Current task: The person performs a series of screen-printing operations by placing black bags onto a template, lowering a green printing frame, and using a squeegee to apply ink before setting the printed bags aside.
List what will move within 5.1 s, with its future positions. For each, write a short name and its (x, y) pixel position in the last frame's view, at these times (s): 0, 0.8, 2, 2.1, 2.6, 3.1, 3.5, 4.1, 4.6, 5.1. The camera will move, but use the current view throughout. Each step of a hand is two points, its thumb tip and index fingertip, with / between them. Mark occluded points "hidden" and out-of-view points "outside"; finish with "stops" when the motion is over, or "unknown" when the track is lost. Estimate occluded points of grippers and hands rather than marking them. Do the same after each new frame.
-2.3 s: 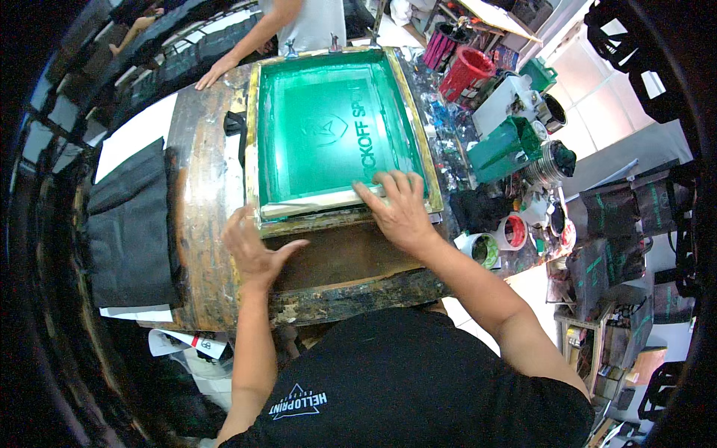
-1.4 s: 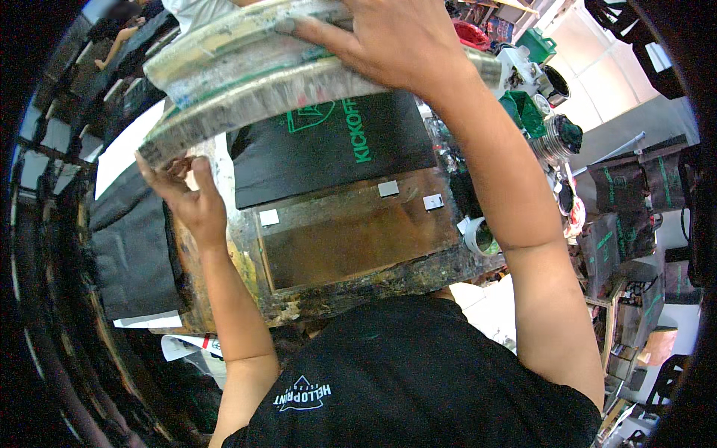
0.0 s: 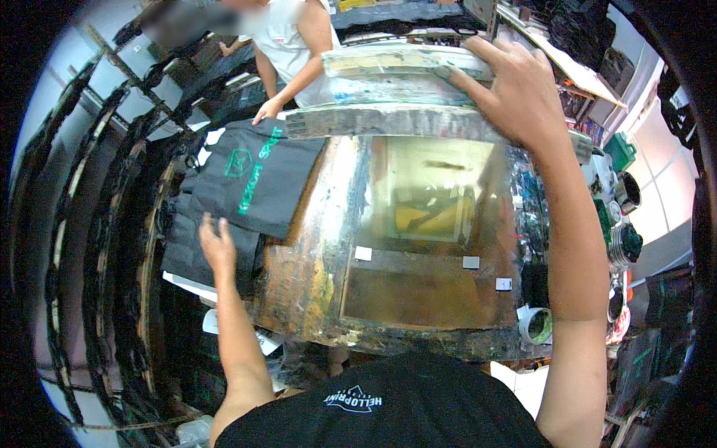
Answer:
green screen-printing frame: (426, 118) (424, 104) (442, 97) (442, 100) (441, 96) (437, 98) (444, 97) stops
ink-stained squeegee: (414, 73) (414, 64) (432, 66) (432, 67) (435, 67) (430, 66) (436, 66) (434, 61) (442, 64) (441, 65)
black tote bag: (255, 179) (234, 129) hidden hidden hidden hidden hidden hidden hidden hidden
black tote bag: (202, 249) (207, 226) (421, 188) (423, 192) (425, 193) (425, 194) (429, 193) (426, 200) (415, 187) (411, 188)
left hand: (223, 220)/(206, 214) (236, 235)/(233, 229) (458, 229)/(451, 193) (459, 233)/(450, 197) (448, 239)/(440, 202) (423, 160)/(411, 146) (434, 168)/(412, 141) (424, 137)/(384, 134) (421, 138)/(409, 133) (411, 129)/(389, 129)
right hand: (453, 76)/(473, 49) (453, 66)/(469, 41) (438, 45)/(453, 26) (435, 47)/(459, 37) (443, 46)/(472, 46) (442, 41)/(467, 35) (450, 42)/(476, 41) (442, 54)/(464, 32) (447, 57)/(472, 44) (450, 43)/(480, 47)

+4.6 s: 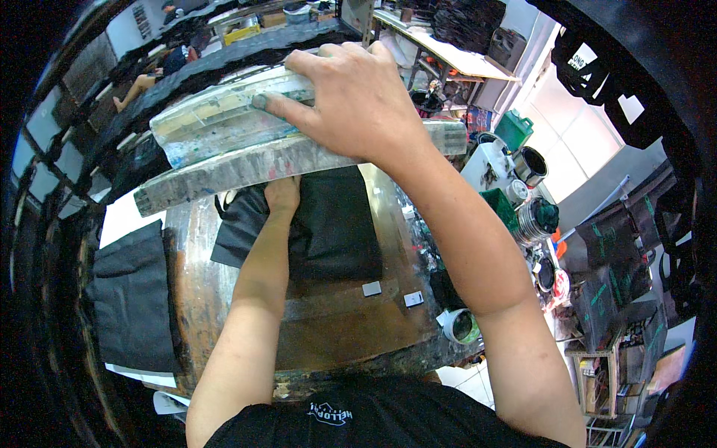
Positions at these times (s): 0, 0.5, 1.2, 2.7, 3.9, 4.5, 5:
green screen-printing frame: (297, 146) (294, 143) (295, 142) (308, 221) (311, 227) stops
ink-stained squeegee: (269, 110) (260, 116) (269, 118) (310, 255) (294, 150) stops
black tote bag: (305, 222) (300, 224) hidden (218, 230) stops
left hand: (297, 171)/(287, 169) (285, 165)/(265, 170) unknown
right hand: (270, 102)/(305, 73) (259, 91)/(309, 76) (257, 100)/(305, 76) (351, 261)/(335, 227) (320, 153)/(310, 129) (320, 142)/(311, 122) (315, 138)/(311, 132)

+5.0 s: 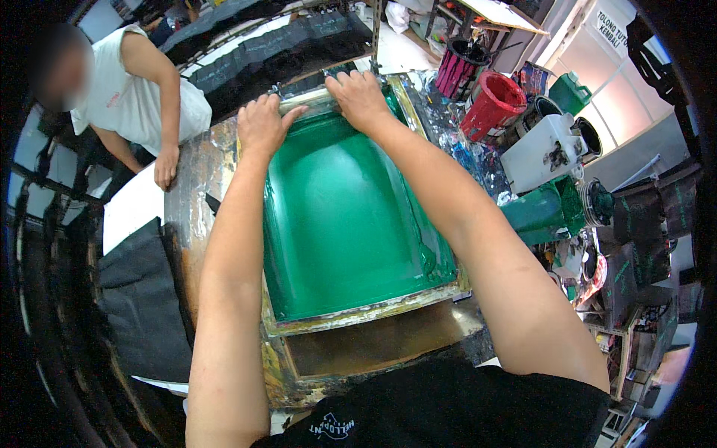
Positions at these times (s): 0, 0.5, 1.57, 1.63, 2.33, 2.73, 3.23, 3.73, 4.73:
green screen-printing frame: (356, 213) (356, 213) (356, 213) (356, 213) (323, 199) (310, 125) (311, 113) (309, 110) (357, 119)
ink-stained squeegee: (311, 105) (317, 142) (356, 278) (354, 276) (327, 248) (254, 119) (267, 96) (251, 96) (331, 89)
black tote bag: (214, 205) (214, 205) (214, 205) (214, 205) (214, 205) (214, 205) (280, 227) (209, 305) hidden
left hand: (304, 111)/(275, 106) (311, 151)/(278, 149) (343, 308)/(297, 270) (339, 323)/(287, 287) (244, 299)/(189, 277) (272, 275)/(235, 260) (170, 255)/(162, 238) (158, 321)/(135, 306) (289, 206)/(236, 59)
right hand: (339, 95)/(333, 87) (353, 132)/(346, 124) (391, 264)/(381, 253) (396, 270)/(386, 261) (356, 261)/(397, 217) (263, 100)/(399, 69) (288, 88)/(360, 20) (297, 86)/(360, 22) (277, 132)/(333, 44)

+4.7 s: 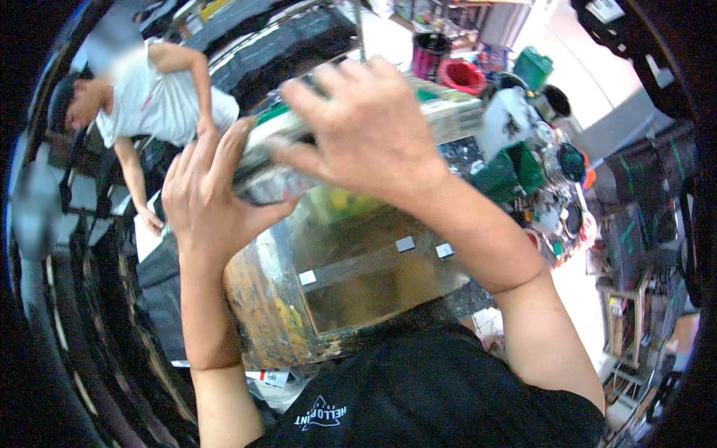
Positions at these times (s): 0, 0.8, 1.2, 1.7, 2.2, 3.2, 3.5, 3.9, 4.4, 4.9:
green screen-printing frame: (325, 134) (350, 124) (343, 135) (347, 134) (330, 142) (344, 145) (350, 144) (309, 147) (283, 120) (311, 99)
ink-stained squeegee: (303, 125) (280, 150) (272, 155) (271, 156) (246, 163) (284, 162) (320, 150) (285, 147) (257, 101) (270, 73)
chair with red cushion: hidden hidden hidden hidden (485, 375) (524, 344) (528, 334) stops
left hand: (292, 191)/(250, 119) (261, 195)/(233, 138) (263, 196)/(232, 144) (257, 192)/(228, 141) (239, 204)/(206, 155) (273, 210)/(237, 151) (302, 209)/(274, 137) (307, 190)/(242, 86) (273, 296)/(257, 277) (236, 318)/(212, 313)
right hand: (279, 154)/(298, 100) (454, 361)/(467, 344) (442, 356)/(452, 348) (448, 360)/(459, 347) (496, 358)/(509, 336) (542, 309)/(555, 298) (484, 336)/(490, 335) (295, 138)/(292, 112) (258, 92)/(284, 64) (273, 62)/(303, 32)

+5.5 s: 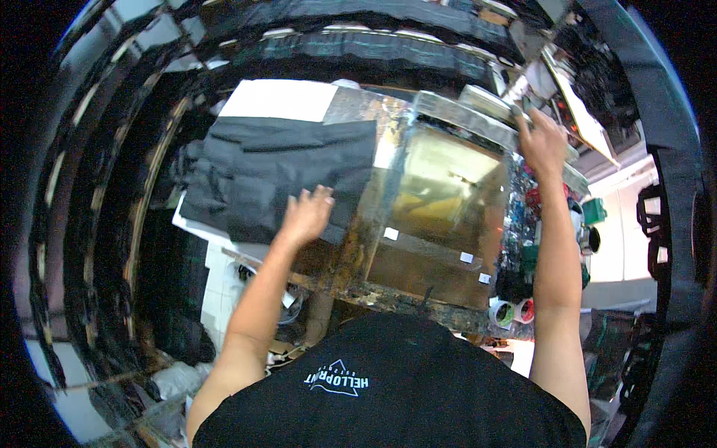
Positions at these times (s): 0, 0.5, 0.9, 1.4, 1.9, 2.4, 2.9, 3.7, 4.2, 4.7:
green screen-printing frame: (499, 132) (491, 140) (490, 140) (490, 141) (489, 140) (490, 140) (493, 133) (495, 130) (462, 185) (453, 189)
ink-stained squeegee: (510, 115) (512, 119) (513, 118) (509, 118) (511, 117) (512, 121) (512, 114) (514, 114) (460, 209) (457, 215)
black tote bag: (286, 179) (395, 215) (386, 218) (378, 212) (377, 206) (415, 211) (429, 206) (451, 197) (376, 161) (376, 161)
left hand: (328, 204)/(325, 191) (418, 225)/(407, 220) (399, 171)/(362, 160) (386, 169)/(386, 158) (394, 157)/(381, 161) (410, 242)/(414, 225) unknown
right hand: (515, 115)/(529, 114) (510, 114)/(527, 122) (511, 114)/(528, 124) (512, 115)/(529, 123) (509, 112)/(527, 121) (508, 113)/(526, 124) (507, 107)/(524, 113) (510, 101)/(527, 116) (470, 219)/(472, 196) (466, 226)/(473, 203)

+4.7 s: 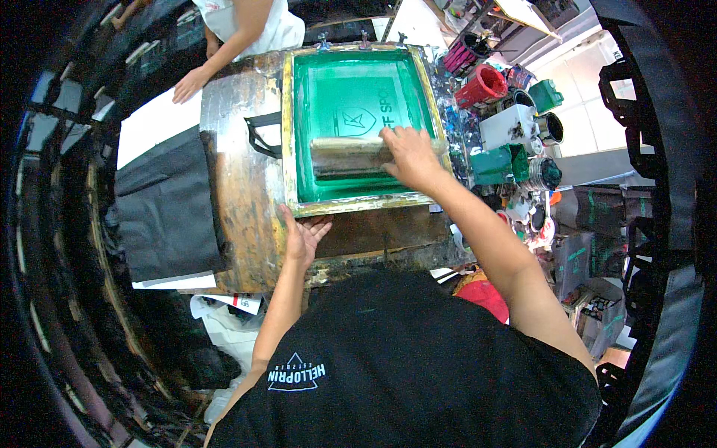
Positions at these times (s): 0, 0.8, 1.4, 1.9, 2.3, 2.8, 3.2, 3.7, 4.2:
ink-stained squeegee: (372, 157) (357, 83) (350, 56) (352, 65) (353, 75) (361, 120) (367, 168) (369, 178) (365, 198)
left hand: (280, 207)/(307, 201) (280, 215)/(304, 214) (308, 164)/(296, 173) (333, 73)/(318, 65) (325, 85)/(320, 74) (334, 131)/(324, 120) (338, 182)/(334, 166) (352, 192)/(337, 172) (310, 225)/(285, 195)
right hand: (388, 164)/(385, 137) (369, 80)/(360, 69) (362, 54)/(355, 42) (382, 74)/(380, 65) (384, 82)/(380, 70) (393, 123)/(387, 113) (401, 174)/(397, 162) (398, 186)/(395, 168) (398, 209)/(384, 191)

